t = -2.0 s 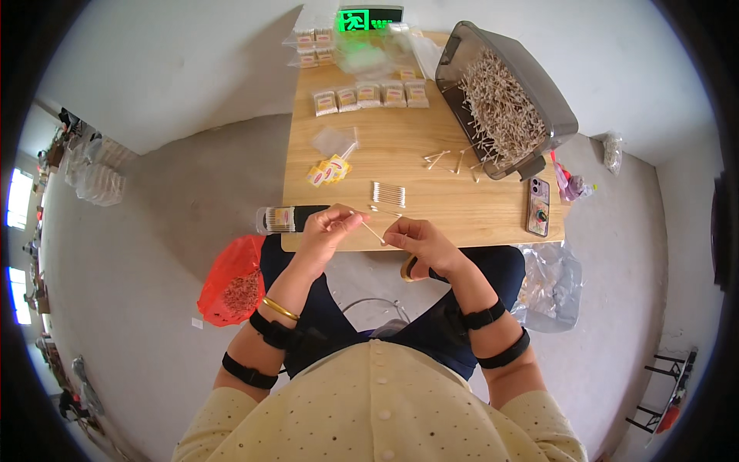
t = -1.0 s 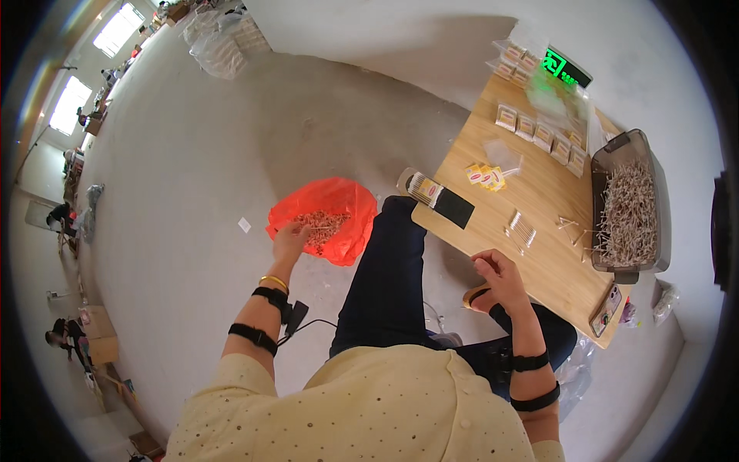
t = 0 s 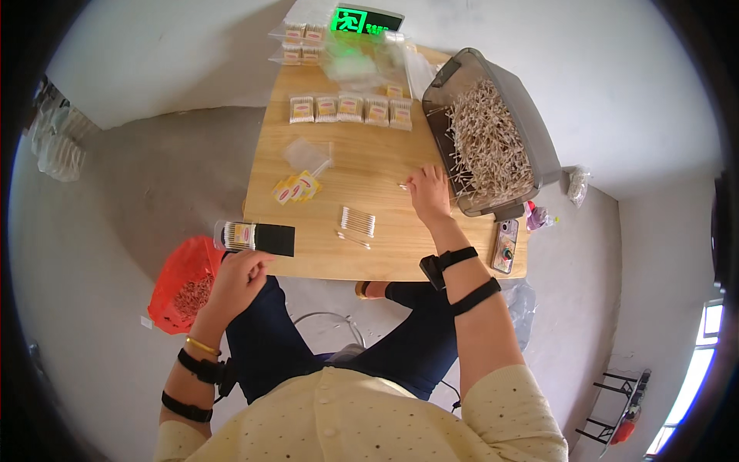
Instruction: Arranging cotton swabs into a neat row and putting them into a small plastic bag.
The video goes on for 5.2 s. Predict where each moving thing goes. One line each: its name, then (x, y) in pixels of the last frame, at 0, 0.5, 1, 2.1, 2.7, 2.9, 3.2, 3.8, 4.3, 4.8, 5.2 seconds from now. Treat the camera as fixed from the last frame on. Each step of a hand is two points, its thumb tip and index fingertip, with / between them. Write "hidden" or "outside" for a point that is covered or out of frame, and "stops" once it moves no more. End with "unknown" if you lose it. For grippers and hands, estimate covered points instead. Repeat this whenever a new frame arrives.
row of cotton swabs: (358, 221) (354, 219) (359, 226) (352, 225) (278, 238) (275, 238) (273, 238) (265, 236) (270, 236) hidden hidden
left hand: (265, 272)/(271, 260) (344, 245)/(338, 206) (352, 244)/(344, 204) (350, 242)/(336, 205) (215, 217)/(202, 212) (225, 212)/(219, 218) (229, 212)/(234, 229) (230, 211)/(236, 227) (229, 211)/(228, 227) (222, 216)/(228, 227) (242, 235)/(223, 211)
right hand: (408, 186)/(410, 184) (359, 209)/(354, 205) (382, 235)/(390, 211) (340, 242)/(362, 209) (275, 256)/(290, 217) (271, 257)/(284, 220) (269, 259)/(283, 219) (252, 260)/(266, 218) (262, 261)/(279, 216) (249, 264)/(262, 218) (341, 262)/(346, 231)

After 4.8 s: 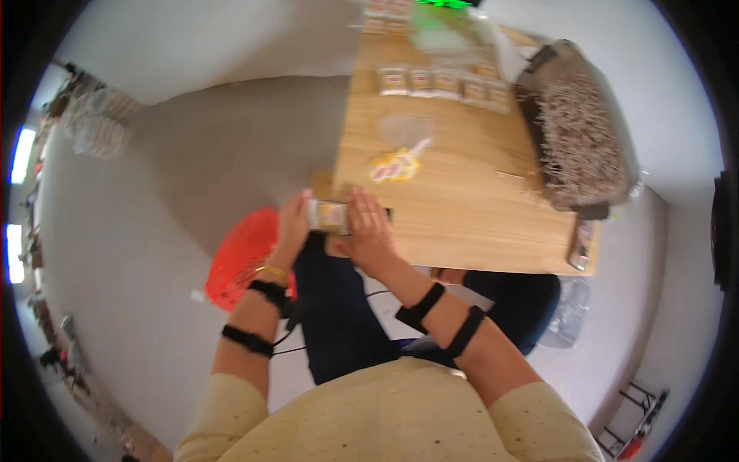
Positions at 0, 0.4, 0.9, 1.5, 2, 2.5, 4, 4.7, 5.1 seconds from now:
left hand: (297, 193)/(300, 204) (320, 213)/(297, 187) (344, 231)/(331, 186) (348, 224)/(328, 183) (446, 243)/(447, 198) (453, 245)/(458, 208) (449, 251)/(459, 218) stops
right hand: (328, 245)/(345, 196) (427, 245)/(436, 212) (435, 243)/(448, 214) (449, 228)/(459, 204) (477, 190)/(481, 184) (501, 185)/(521, 170) (498, 206)/(511, 196) (511, 204)/(518, 201) (458, 206)/(462, 199)

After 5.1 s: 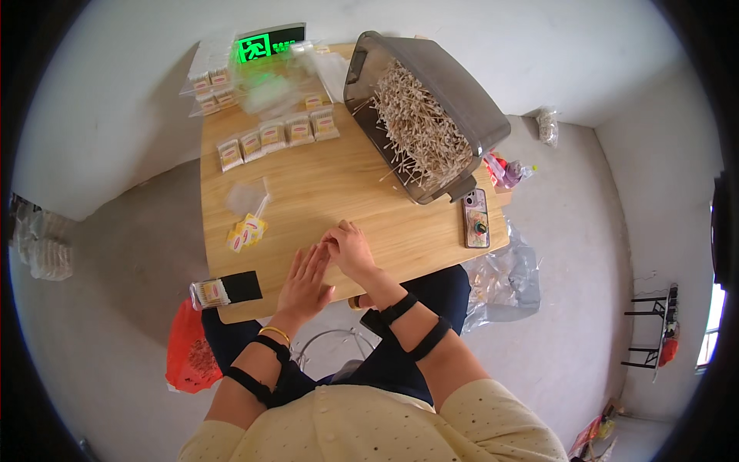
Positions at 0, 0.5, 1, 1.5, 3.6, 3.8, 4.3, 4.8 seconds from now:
right hand: (328, 243)/(328, 235) (386, 181)/(386, 176) (400, 192)/(402, 192) (399, 184)/(408, 172) (348, 237)/(345, 221) (337, 240)/(335, 229) (403, 196)/(415, 183) (363, 199)/(377, 191)

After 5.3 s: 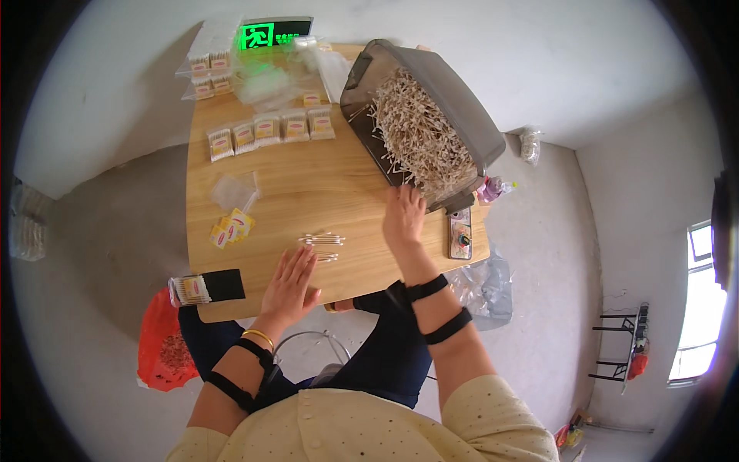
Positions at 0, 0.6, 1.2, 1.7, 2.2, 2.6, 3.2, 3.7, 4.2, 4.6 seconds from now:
right hand: (389, 206)/(390, 201) (393, 164)/(393, 160) (338, 199)/(335, 193) (349, 208)/(343, 203) (340, 223)/(338, 220) (373, 208)/(375, 195) (366, 232)/(370, 216) (329, 231)/(327, 229) (330, 239)/(329, 221) (365, 241)/(361, 223)

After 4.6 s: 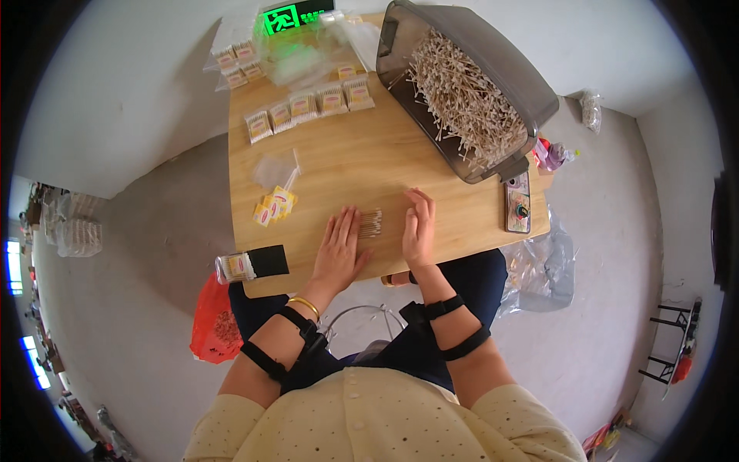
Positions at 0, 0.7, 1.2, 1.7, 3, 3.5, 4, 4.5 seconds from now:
row of cotton swabs: (366, 224) (351, 225) (363, 223) stops
left hand: (370, 248)/(355, 210) (363, 242)/(335, 205) (367, 249)/(353, 210) (352, 249)/(333, 211) (343, 247)/(335, 217) stops
right hand: (410, 212)/(405, 193) (362, 210)/(357, 190) (401, 210)/(396, 194) (391, 221)/(391, 200) (393, 227)/(386, 223) (393, 232)/(386, 227) (395, 234)/(387, 230) (393, 241)/(388, 236)

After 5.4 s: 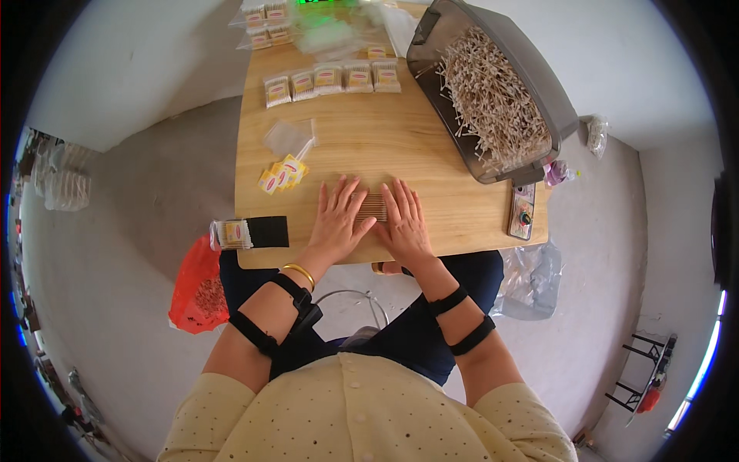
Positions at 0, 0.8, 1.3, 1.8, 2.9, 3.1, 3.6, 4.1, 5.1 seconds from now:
small plastic bag with yellow label: (231, 234) (231, 234) (231, 234) (244, 232) (250, 231) (245, 232) (237, 232) (229, 233) (229, 233)
row of cotton swabs: (371, 206) (365, 206) (333, 213) (271, 229) hidden hidden hidden hidden hidden
handful of loose cotton swabs: hidden hidden hidden hidden hidden hidden (492, 122) (414, 136) (385, 154)
left hand: (373, 219)/(363, 188) (370, 227)/(348, 185) (221, 233)/(201, 219) (224, 211)/(238, 226) (219, 214)/(228, 217) (204, 214)/(214, 217) (218, 228)/(218, 223) (274, 229)/(269, 219) (347, 258)/(347, 236)
right hand: (375, 225)/(385, 185) (362, 221)/(375, 183) (331, 227)/(340, 192) (276, 241)/(277, 206) (244, 258)/(258, 211) (322, 200)/(339, 163) (485, 139)/(482, 122) (405, 155)/(401, 145) (448, 193)/(449, 187)

